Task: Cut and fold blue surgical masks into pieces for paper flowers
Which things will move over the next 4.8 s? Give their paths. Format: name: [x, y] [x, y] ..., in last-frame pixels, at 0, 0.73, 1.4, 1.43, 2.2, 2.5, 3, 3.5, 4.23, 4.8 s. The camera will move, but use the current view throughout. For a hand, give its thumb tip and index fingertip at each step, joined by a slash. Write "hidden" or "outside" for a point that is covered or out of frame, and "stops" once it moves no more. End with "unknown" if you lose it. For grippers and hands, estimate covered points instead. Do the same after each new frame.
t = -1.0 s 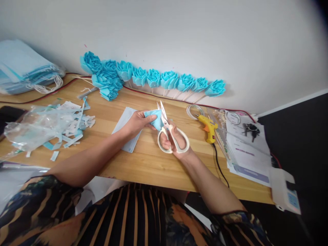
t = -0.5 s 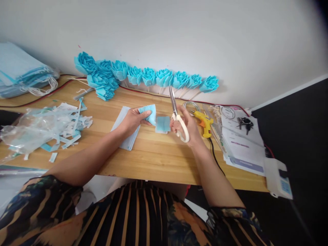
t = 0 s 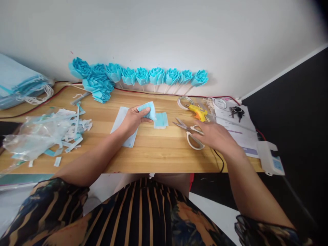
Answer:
small blue mask piece: [148, 111] [149, 110] [153, 118] [153, 118] [158, 122] [162, 119] [159, 114] [155, 114] [158, 115] [158, 118]
left hand: [151, 108]/[152, 111] [150, 107]/[150, 109] [161, 119]/[156, 123] [160, 118]/[156, 122] [158, 120]/[153, 124] [159, 116]/[158, 119] [157, 117]/[153, 120] [153, 112]/[149, 117] [156, 113]/[155, 115] [156, 112]/[154, 116]
right hand: [193, 134]/[192, 123] [155, 114]/[157, 116] [157, 114]/[158, 116] [158, 113]/[159, 116] [160, 112]/[160, 117] [167, 108]/[165, 113] [157, 116]/[158, 107] [160, 116]/[160, 105] [157, 115]/[158, 111] [163, 110]/[164, 118]

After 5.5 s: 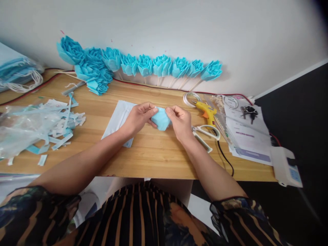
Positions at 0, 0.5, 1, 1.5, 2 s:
small blue mask piece: [161, 118] [157, 111] [161, 107] [156, 105] [162, 108]
left hand: [163, 109]/[157, 113] [155, 100]/[150, 106] [161, 109]/[154, 114] [159, 109]/[156, 113] [158, 106]/[156, 102]
right hand: [165, 107]/[166, 116] [160, 111]/[164, 118] [167, 108]/[167, 114] [162, 110]/[158, 107] [164, 108]/[164, 113]

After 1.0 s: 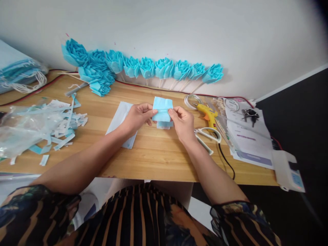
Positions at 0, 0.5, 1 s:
left hand: [163, 111]/[156, 115] [160, 111]/[158, 115] [160, 108]/[158, 104]
right hand: [168, 109]/[169, 116] [163, 112]/[160, 109] [166, 110]/[165, 114]

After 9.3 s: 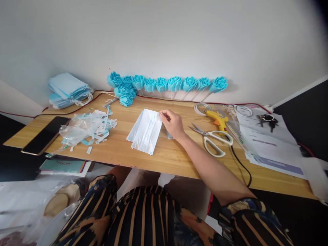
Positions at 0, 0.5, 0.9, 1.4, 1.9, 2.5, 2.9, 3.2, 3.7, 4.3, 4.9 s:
blue and white surgical mask: [147, 131] [156, 122] [162, 118] [168, 112] [163, 117] [170, 123] [169, 123] [168, 121] [166, 114] [175, 115] [175, 113]
right hand: [161, 115]/[159, 115] [171, 105]/[168, 106] [175, 99]/[172, 100] [187, 94]/[174, 98] [176, 112]/[175, 118] [180, 108]/[177, 109] [176, 112]/[174, 115] [183, 108]/[178, 111] [178, 112]/[175, 113] [194, 105]/[190, 115] [194, 105]/[189, 113]

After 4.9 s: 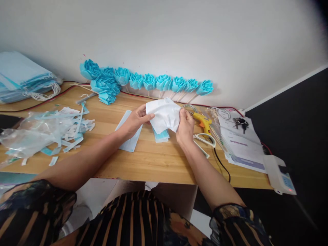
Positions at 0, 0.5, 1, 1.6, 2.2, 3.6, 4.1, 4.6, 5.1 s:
blue and white surgical mask: [163, 115] [158, 122] [158, 122] [168, 117] [162, 114] [164, 112] [168, 110] [157, 123] [157, 115]
left hand: [156, 115]/[157, 106] [156, 119]/[156, 107] [155, 120]/[158, 115] [156, 117]/[152, 121] [143, 108]/[142, 110] [146, 111]/[146, 108] [148, 112]/[153, 114] [145, 104]/[153, 106] [152, 114]/[151, 114]
right hand: [183, 107]/[178, 115] [181, 107]/[169, 111] [177, 107]/[175, 110] [190, 104]/[186, 112] [182, 107]/[186, 119] [181, 110]/[182, 109] [192, 102]/[178, 103] [171, 119]/[171, 115] [175, 109]/[167, 110]

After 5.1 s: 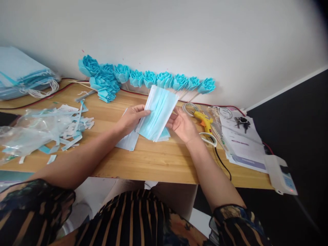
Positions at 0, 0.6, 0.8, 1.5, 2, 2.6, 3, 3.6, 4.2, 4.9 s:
blue and white surgical mask: [157, 113] [154, 117] [155, 117] [160, 128] [171, 115] [177, 109] stops
left hand: [152, 112]/[151, 112] [149, 105]/[148, 113] [150, 107]/[149, 115] [159, 123]/[159, 126] [153, 107]/[153, 120] [154, 114]/[151, 120] [152, 114]/[150, 118] [158, 117]/[157, 122] [157, 126]/[155, 129] [158, 124]/[155, 130]
right hand: [176, 107]/[168, 108] [167, 113]/[165, 118] [167, 113]/[164, 117] [171, 111]/[170, 113] [190, 104]/[189, 103] [193, 102]/[190, 100] [185, 105]/[188, 102] stops

